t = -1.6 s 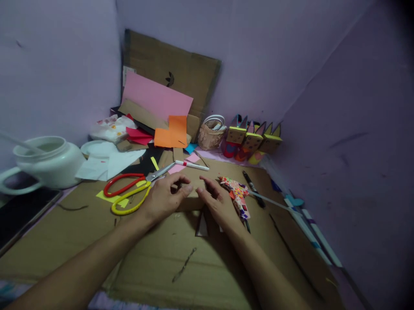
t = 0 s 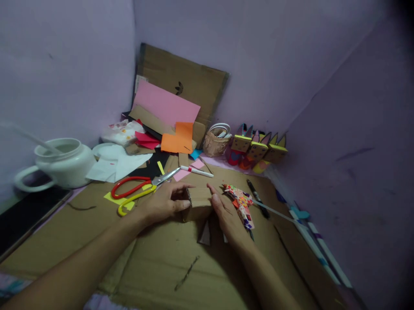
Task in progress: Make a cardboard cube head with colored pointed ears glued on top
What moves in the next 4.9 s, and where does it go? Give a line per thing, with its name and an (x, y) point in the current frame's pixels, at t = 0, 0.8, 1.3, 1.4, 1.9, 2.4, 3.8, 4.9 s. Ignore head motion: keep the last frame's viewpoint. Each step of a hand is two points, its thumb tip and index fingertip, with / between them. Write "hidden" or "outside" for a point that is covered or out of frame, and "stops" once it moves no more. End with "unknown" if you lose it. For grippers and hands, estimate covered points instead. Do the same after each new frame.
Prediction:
small cardboard cube with yellow paper face: (199, 204) (200, 205) (203, 204) (202, 204) (209, 205) (204, 193) (201, 192) (207, 207)
left hand: (191, 204)/(195, 186) (191, 208)/(200, 195) (196, 199)/(200, 183) (196, 196)/(202, 185) (197, 201)/(195, 180) (193, 199)/(202, 178) (200, 210)/(194, 168) (202, 235)/(205, 188)
right hand: (212, 193)/(206, 184) (205, 206)/(203, 208) (208, 227)/(213, 180) (199, 234)/(209, 181) (216, 197)/(215, 186) (208, 205)/(212, 181) (218, 207)/(234, 177) (215, 233)/(232, 176)

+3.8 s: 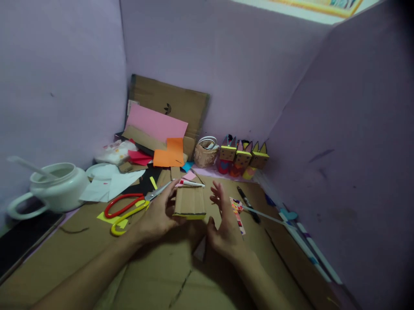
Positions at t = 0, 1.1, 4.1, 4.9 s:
small cardboard cube with yellow paper face: (190, 203) (195, 217) hidden (193, 196)
left hand: (190, 220)/(184, 181) (190, 243)/(193, 198) (147, 203)/(147, 199) (189, 191)/(189, 179)
right hand: (207, 216)/(217, 186) (201, 240)/(216, 185) unknown

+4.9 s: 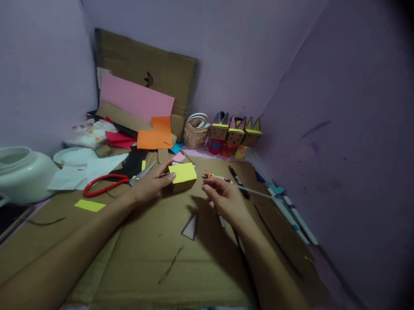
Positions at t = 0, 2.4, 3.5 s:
small cardboard cube with yellow paper face: (182, 178) (194, 189) (194, 189)
floral patterned hot glue gun: (221, 180) (233, 167) (241, 177)
pink triangular cardboard ear: (190, 228) hidden (182, 167)
right hand: (203, 186)/(202, 183) (230, 182)/(233, 204) (237, 192)/(229, 189)

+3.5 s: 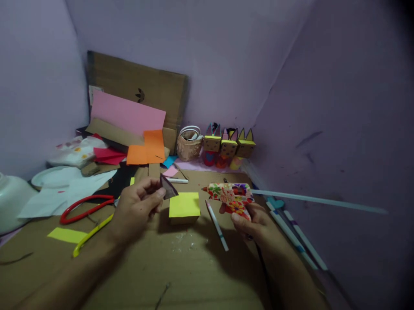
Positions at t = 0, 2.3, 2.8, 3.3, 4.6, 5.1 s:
small cardboard cube with yellow paper face: (184, 209) (211, 197) (216, 196) (197, 217) (204, 200) (201, 205)
scissors with red and yellow handles: (111, 207) hidden hidden hidden hidden (148, 221)
floral patterned hot glue gun: (232, 197) hidden hidden (212, 205) stops
pink triangular cardboard ear: (168, 188) (146, 207) (146, 207) hidden hidden hidden
right hand: (229, 213)/(222, 208) (219, 187)/(201, 192) (215, 193)/(204, 197) (199, 201)/(181, 209) (210, 202)/(205, 196) (203, 212)/(203, 195)

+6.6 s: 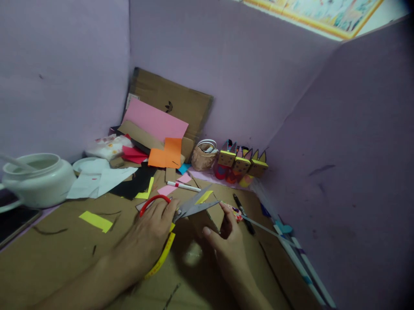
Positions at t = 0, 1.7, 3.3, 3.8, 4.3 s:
small cardboard cube with yellow paper face: (210, 213) (201, 221) (211, 214) (211, 214) (206, 220)
left hand: (162, 222)/(179, 205) (185, 220)/(180, 206) (155, 221)/(174, 205) stops
right hand: (203, 227)/(217, 204) (204, 231)/(204, 210) (208, 224)/(216, 201) (207, 225)/(216, 203) (201, 229)/(212, 205)

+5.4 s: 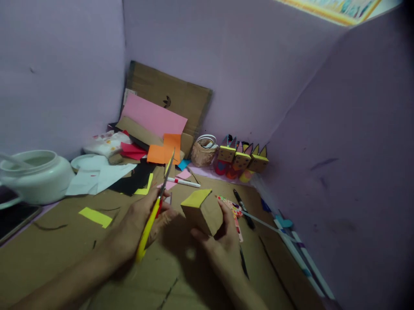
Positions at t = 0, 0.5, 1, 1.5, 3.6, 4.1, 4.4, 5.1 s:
small cardboard cube with yellow paper face: (202, 212) (191, 224) (213, 206) (208, 207) (194, 221) (195, 233) stops
scissors with red and yellow handles: (158, 200) (167, 209) (171, 212) (174, 216) (121, 191) stops
left hand: (175, 209)/(171, 196) (187, 234)/(183, 200) unknown
right hand: (195, 228)/(213, 200) (200, 237)/(200, 204) (214, 220)/(220, 192) (205, 223)/(214, 194) (209, 213)/(190, 212) (194, 222)/(194, 216) (195, 218)/(195, 218) (199, 213)/(198, 224)

